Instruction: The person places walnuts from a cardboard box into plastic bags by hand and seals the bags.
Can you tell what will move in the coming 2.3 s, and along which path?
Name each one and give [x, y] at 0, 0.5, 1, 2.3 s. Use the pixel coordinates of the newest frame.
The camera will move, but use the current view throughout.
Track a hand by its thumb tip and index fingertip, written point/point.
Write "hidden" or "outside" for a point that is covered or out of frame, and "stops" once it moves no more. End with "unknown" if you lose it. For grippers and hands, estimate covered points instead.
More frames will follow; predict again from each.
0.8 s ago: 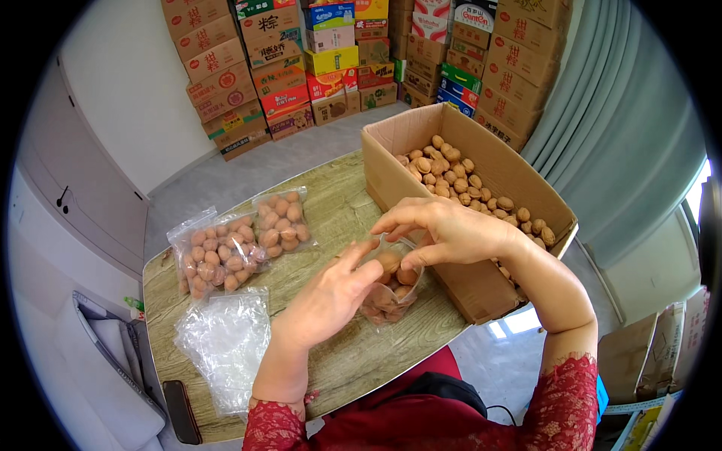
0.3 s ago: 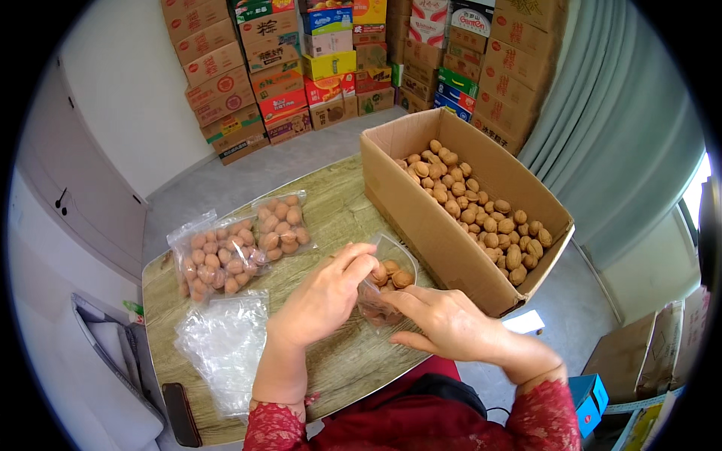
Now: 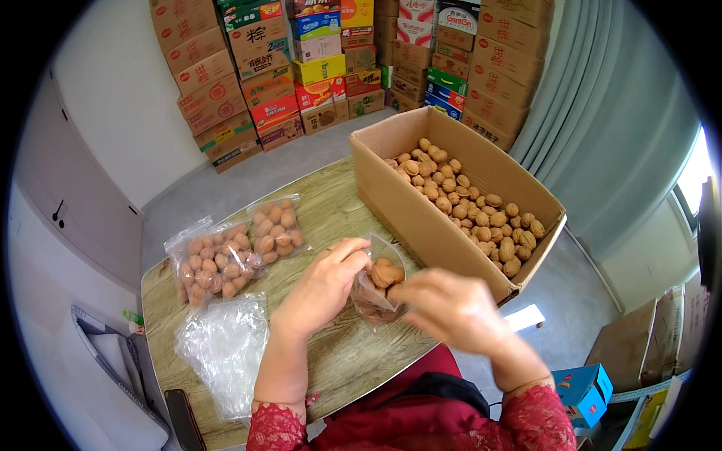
small handful of walnuts: hidden [486, 246] [483, 247] [381, 273]
left hand: [351, 271]/[363, 265] [354, 285]/[360, 277] [358, 281]/[360, 275] [334, 257]/[355, 241]
right hand: [413, 311]/[408, 287] [485, 274]/[479, 237] [474, 269]/[456, 253] [393, 311]/[396, 292]

